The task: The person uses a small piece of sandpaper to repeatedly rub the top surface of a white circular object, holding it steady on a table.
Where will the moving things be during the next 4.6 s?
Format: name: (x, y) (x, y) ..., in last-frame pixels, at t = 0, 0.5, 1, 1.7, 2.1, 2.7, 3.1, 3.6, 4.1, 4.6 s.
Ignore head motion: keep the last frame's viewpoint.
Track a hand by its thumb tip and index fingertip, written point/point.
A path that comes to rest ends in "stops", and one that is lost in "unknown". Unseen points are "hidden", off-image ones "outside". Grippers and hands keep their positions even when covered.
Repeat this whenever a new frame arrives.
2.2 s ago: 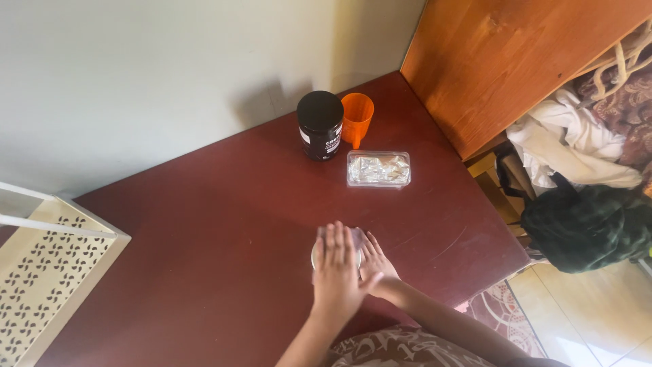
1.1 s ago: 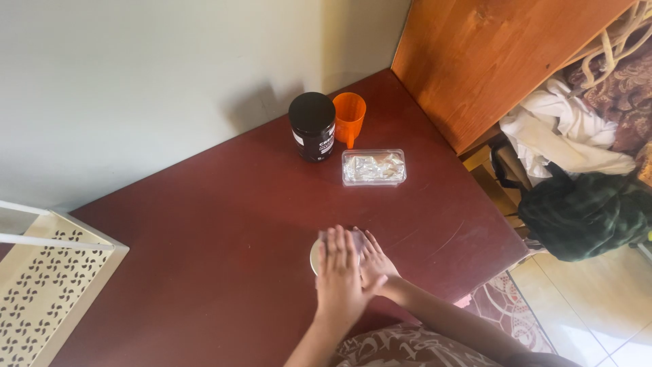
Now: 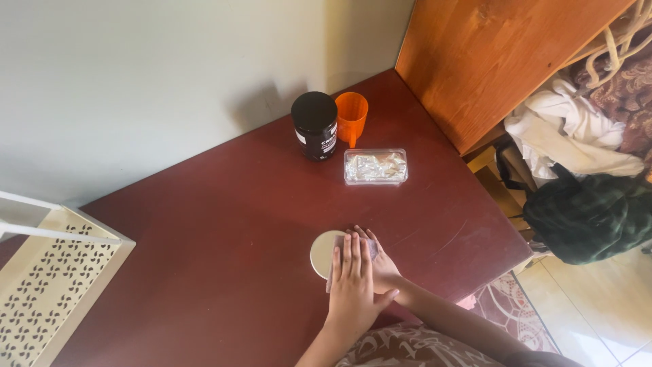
small purple-gray sandpaper sheet: (351, 261) (347, 259) (333, 247) (350, 261) (326, 246) (323, 242) (335, 244) (355, 256) (338, 249) (328, 243)
left hand: (394, 287)/(358, 238) (389, 281)/(349, 237) (378, 267)/(335, 230) (391, 283)/(353, 238) (368, 263)/(327, 225) (347, 248)/(327, 222) (355, 250)/(338, 225) (378, 266)/(359, 235) (359, 257)/(340, 230) (365, 251)/(328, 223)
right hand: (344, 271)/(343, 236) (343, 270)/(342, 236) (346, 267)/(348, 235) (342, 276)/(342, 237) (353, 260)/(352, 230) (347, 279)/(349, 234) (348, 267)/(350, 235) stops

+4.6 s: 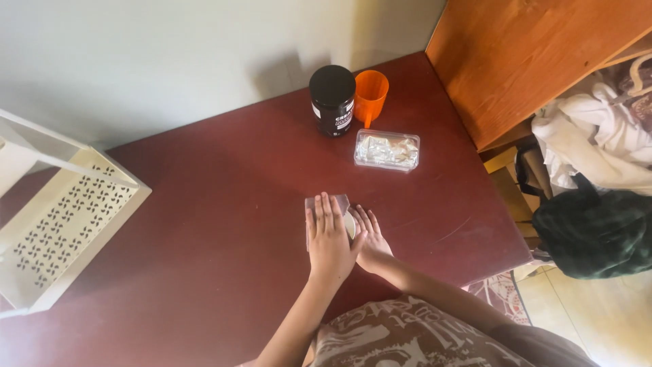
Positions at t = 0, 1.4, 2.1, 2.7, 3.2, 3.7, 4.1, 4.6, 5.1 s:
small purple-gray sandpaper sheet: (327, 217) (343, 235) (331, 225) (341, 231) (332, 226) (335, 226) (325, 219) (340, 226) (347, 234)
left hand: (362, 231)/(330, 198) (376, 249)/(345, 215) (365, 238)/(330, 205) (375, 244)/(340, 208) (367, 236)/(330, 207) (376, 240)/(335, 208) (370, 231)/(324, 199) (381, 242)/(342, 207) (389, 248)/(348, 215)
right hand: (348, 246)/(349, 213) (339, 255)/(346, 216) (344, 247)/(353, 214) (342, 251)/(350, 214) (351, 247)/(348, 217) (348, 246)/(351, 213) (352, 248)/(351, 218) (347, 251)/(352, 218) (348, 254)/(353, 218)

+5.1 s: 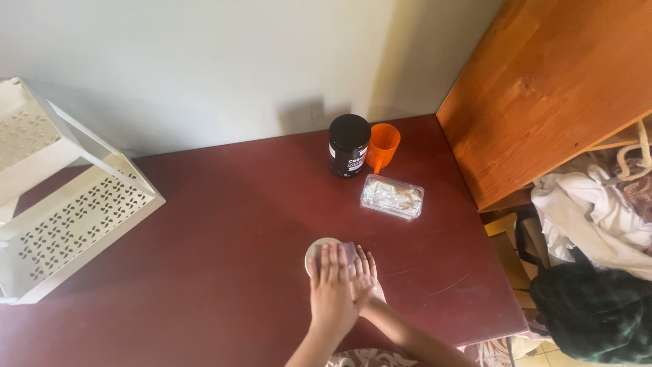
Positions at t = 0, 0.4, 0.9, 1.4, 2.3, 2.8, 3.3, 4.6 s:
small purple-gray sandpaper sheet: (333, 264) (333, 260) (313, 254) (331, 255) (315, 244) (335, 256) (309, 263) (315, 241)
left hand: (371, 283)/(337, 245) (372, 283)/(335, 242) (352, 271)/(317, 236) (367, 281)/(333, 237) (354, 258)/(316, 222) (374, 282)/(339, 238) (351, 275)/(309, 242) (350, 259)/(320, 218)

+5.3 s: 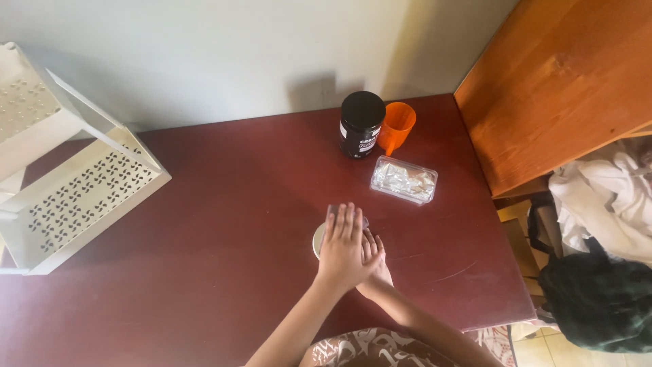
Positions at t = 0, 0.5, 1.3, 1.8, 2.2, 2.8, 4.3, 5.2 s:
small purple-gray sandpaper sheet: (344, 228) (347, 253) (347, 246) (327, 249) (343, 226) (346, 251) (344, 258) (349, 248)
left hand: (381, 253)/(354, 209) (389, 285)/(357, 234) (394, 279)/(357, 227) (372, 277)/(331, 230) (386, 247)/(349, 206) (390, 286)/(355, 233) (384, 292)/(353, 242) (387, 279)/(364, 232)

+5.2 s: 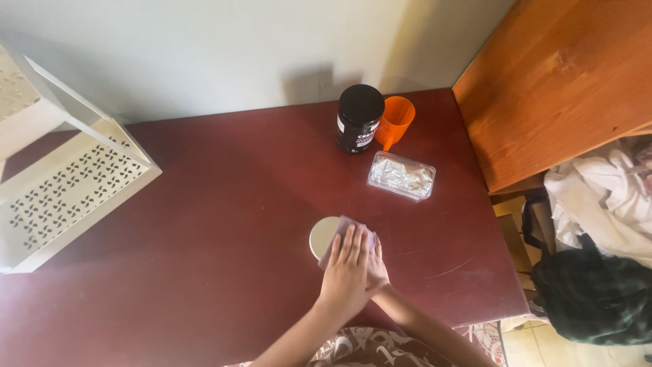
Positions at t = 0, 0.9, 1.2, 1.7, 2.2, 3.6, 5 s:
small purple-gray sandpaper sheet: (347, 246) (327, 232) (330, 260) (332, 235) (333, 230) (339, 231) (343, 247)
left hand: (386, 278)/(363, 230) (363, 252)/(334, 213) (366, 290)/(337, 243) (373, 264)/(340, 219) (372, 256)/(343, 213) (377, 256)/(351, 215) (377, 282)/(356, 235)

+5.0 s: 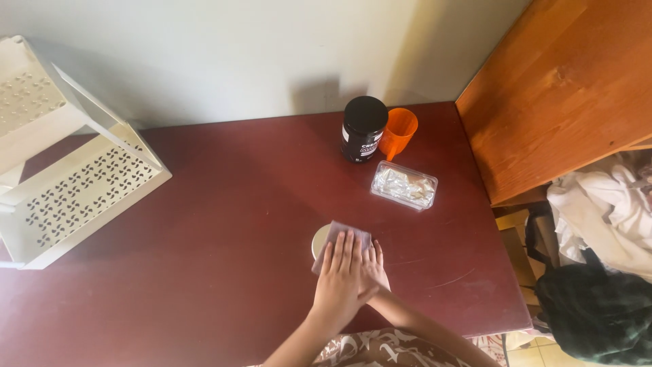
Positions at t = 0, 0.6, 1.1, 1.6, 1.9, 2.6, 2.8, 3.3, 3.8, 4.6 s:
small purple-gray sandpaper sheet: (342, 250) (342, 244) (343, 233) (338, 261) (342, 241) (341, 237) (336, 255) (329, 242) (322, 238) (328, 245)
left hand: (375, 286)/(355, 239) (375, 275)/(354, 230) (376, 258)/(355, 219) (375, 295)/(351, 247) (374, 271)/(354, 226) (377, 263)/(353, 222) (371, 288)/(346, 241) (365, 268)/(337, 225) (360, 263)/(332, 222) (370, 268)/(335, 228)

